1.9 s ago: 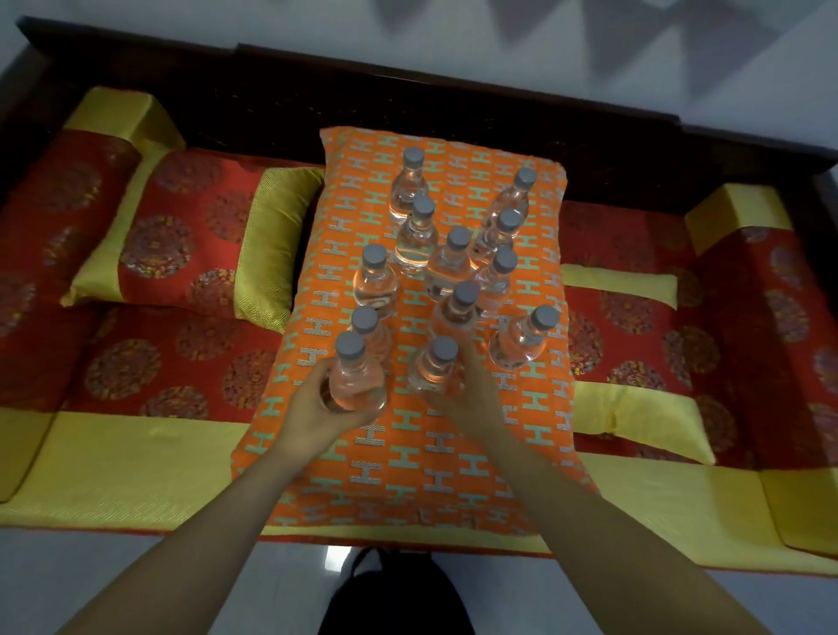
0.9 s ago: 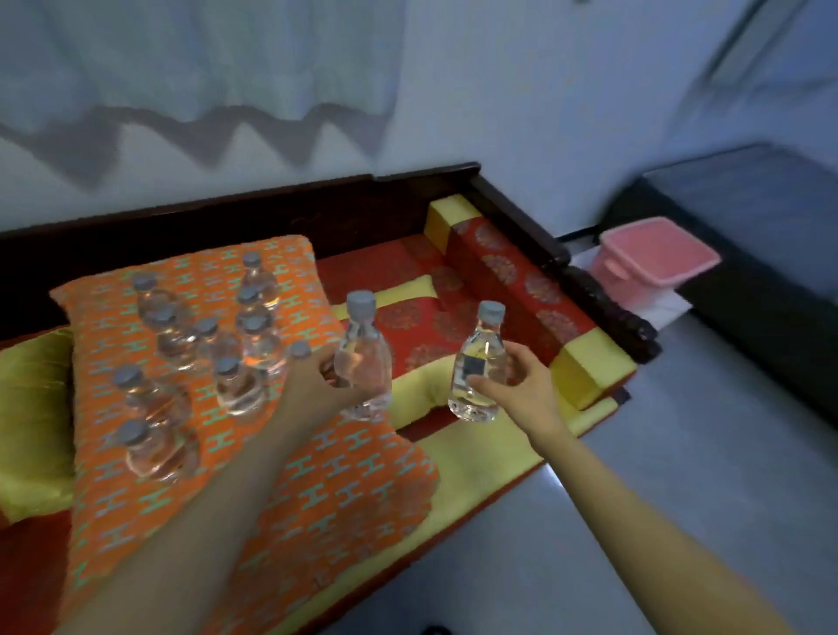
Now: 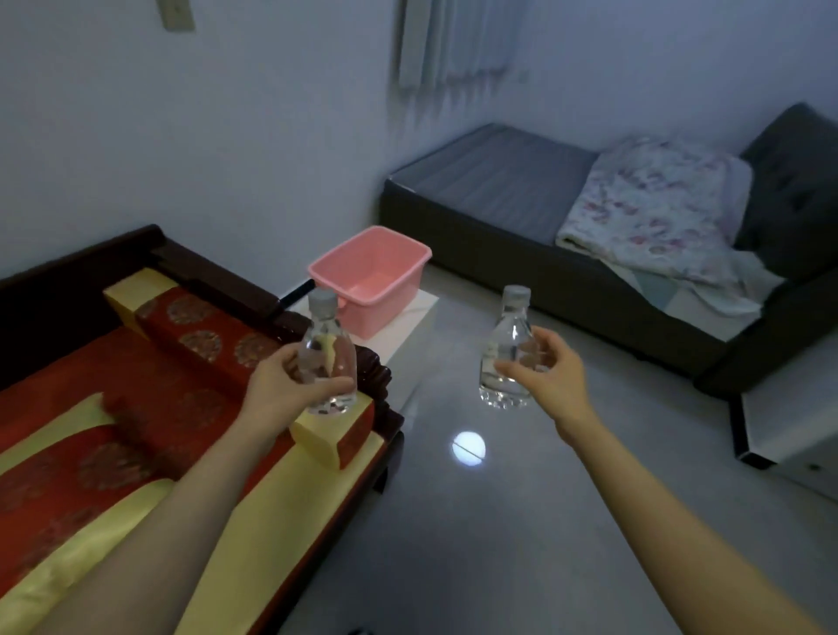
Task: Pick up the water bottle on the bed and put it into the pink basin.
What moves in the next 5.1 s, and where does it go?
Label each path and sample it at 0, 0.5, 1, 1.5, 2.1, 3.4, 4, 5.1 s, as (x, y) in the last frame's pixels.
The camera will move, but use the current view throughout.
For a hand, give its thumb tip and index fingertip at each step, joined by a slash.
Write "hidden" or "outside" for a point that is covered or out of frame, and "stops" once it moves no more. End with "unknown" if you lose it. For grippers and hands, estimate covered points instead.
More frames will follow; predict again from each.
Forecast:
clear water bottle with grey cap: (326, 357) (410, 279) (414, 233) (402, 230) (378, 263) (378, 281) (382, 261) (393, 265)
clear water bottle with grey cap: (508, 351) (520, 276) (488, 214) (441, 222) (399, 252) (389, 259) (392, 255) (402, 258)
left hand: (352, 395)/(330, 362) (418, 309)/(397, 294) (416, 258)/(391, 246) (408, 252)/(382, 247) (387, 280)/(366, 275) (389, 294)/(366, 292) (385, 277)/(379, 267) (351, 280)/(338, 273)
right hand: (494, 373)/(519, 340) (508, 298)/(525, 275) (478, 235)/(484, 215) (437, 242)/(436, 226) (395, 270)/(398, 261) (389, 267)/(382, 264) (393, 262)/(388, 262) (395, 249)/(389, 238)

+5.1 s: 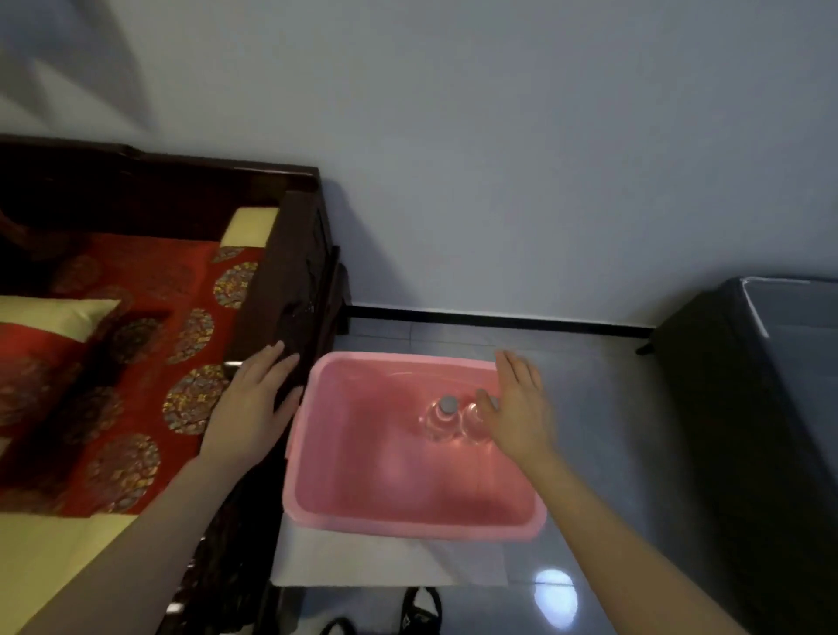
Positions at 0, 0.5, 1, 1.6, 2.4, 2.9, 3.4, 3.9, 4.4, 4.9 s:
right hand: (482, 389)/(502, 352) outside unknown

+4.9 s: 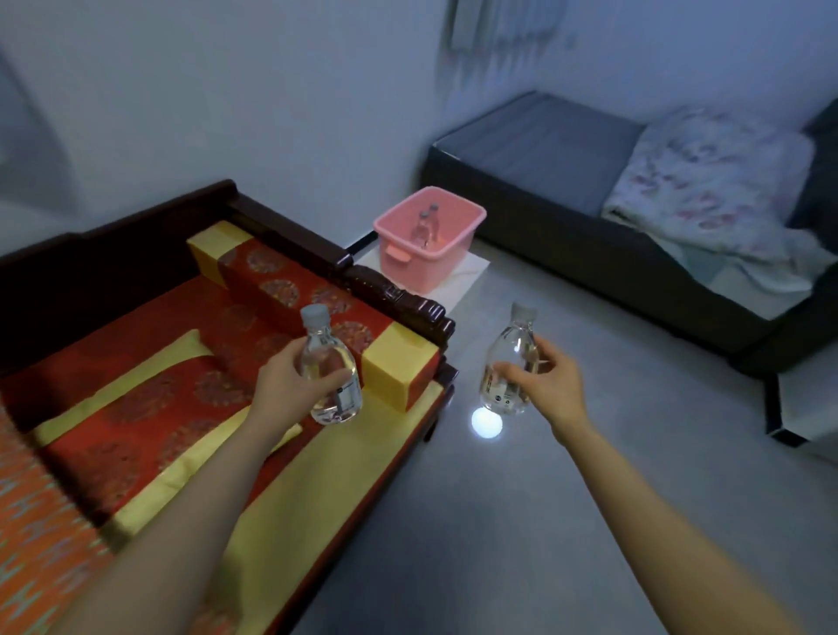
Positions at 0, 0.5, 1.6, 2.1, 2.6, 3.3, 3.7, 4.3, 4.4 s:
clear water bottle with grey cap: (327, 368) (442, 284) (501, 156) (472, 150) (442, 195) (434, 214) (438, 202) stops
clear water bottle with grey cap: (511, 363) (559, 294) (536, 169) (488, 170) (465, 216) (462, 233) stops
left hand: (351, 371)/(329, 343) (454, 294)/(437, 274) (497, 176)/(480, 166) (466, 174)/(451, 165) (448, 216)/(431, 207) (439, 235)/(424, 228) (442, 223)/(425, 217) stops
right hand: (494, 368)/(516, 338) (557, 288)/(572, 268) (545, 161)/(548, 145) (495, 163)/(495, 148) (466, 207)/(468, 198) (458, 223)/(458, 218) (466, 214)/(463, 216) (469, 211)/(462, 212) (467, 210)/(460, 210)

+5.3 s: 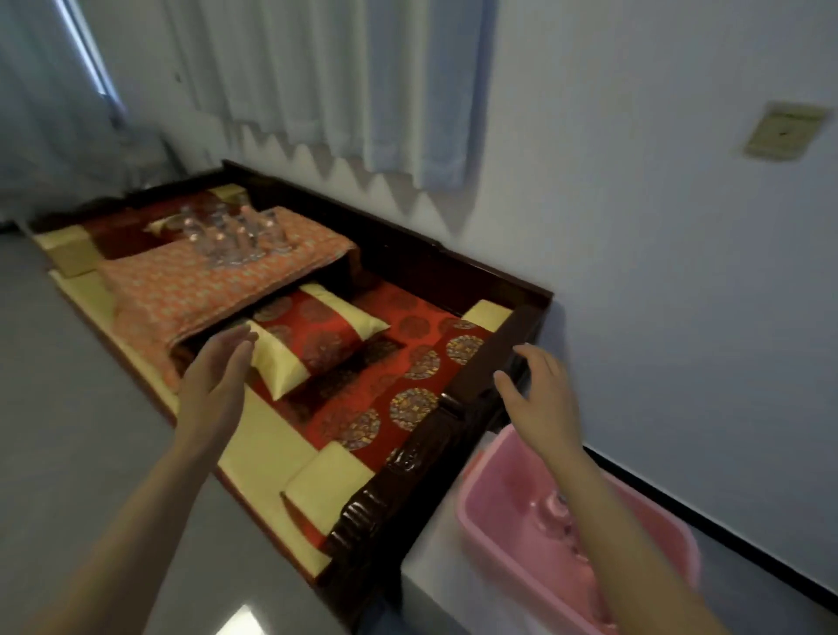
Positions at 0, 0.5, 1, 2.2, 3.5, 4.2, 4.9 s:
clear water bottle with grey cap: hidden (143, 248) (143, 248) (143, 248) (122, 273) (106, 247) (98, 248)
clear water bottle with grey cap: hidden (148, 264) (148, 264) (148, 264) (121, 282) (115, 271) outside
left hand: (248, 341)/(255, 327) outside outside outside (76, 247)/(94, 238) (42, 221)/(53, 219) outside
right hand: (497, 369)/(513, 344) (151, 352)/(182, 312) outside/(13, 326) (17, 232)/(55, 221) (79, 251)/(105, 249) (55, 242)/(80, 242) outside

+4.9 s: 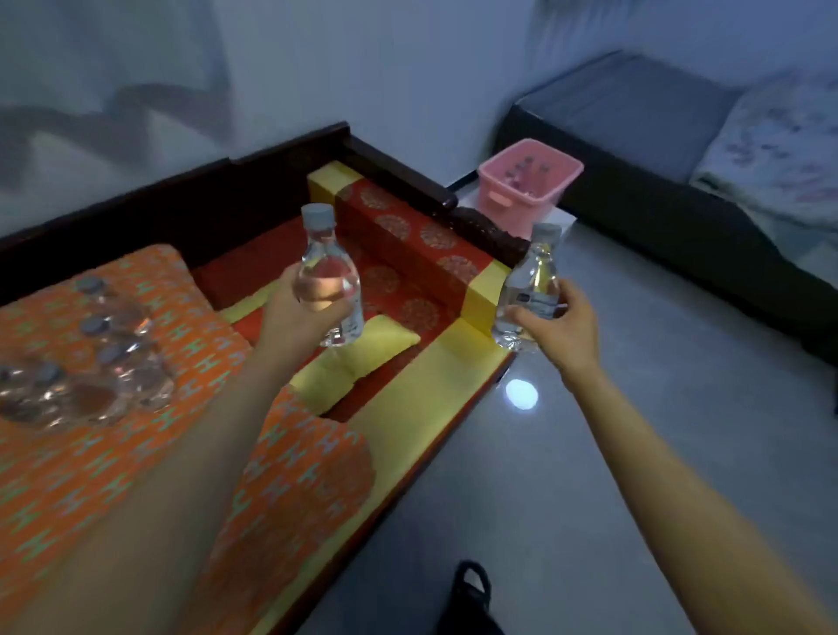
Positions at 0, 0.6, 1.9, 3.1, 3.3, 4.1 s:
clear water bottle with grey cap: (327, 279) (599, 201) (635, 144) (549, 176) (538, 185) (544, 173)
clear water bottle with grey cap: (528, 291) (769, 227) (696, 136) (575, 171) (564, 185) (569, 177)
left hand: (352, 306)/(331, 280) (634, 220)/(609, 191) (655, 150)/(628, 139) (559, 183)/(536, 179) (547, 194)/(525, 191) (545, 186)/(529, 182)
right hand: (507, 317)/(529, 295) (768, 239)/(782, 221) (698, 146)/(705, 126) (577, 177)/(574, 164) (572, 189)/(559, 177) (573, 181)/(562, 176)

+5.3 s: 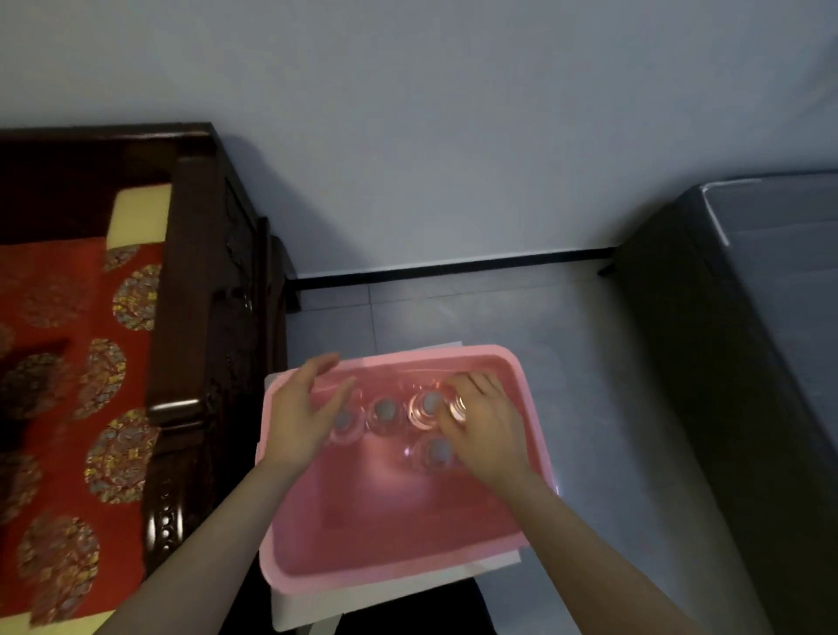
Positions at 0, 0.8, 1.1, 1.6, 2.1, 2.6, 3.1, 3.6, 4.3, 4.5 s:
right hand: (441, 407)/(443, 388) outside unknown

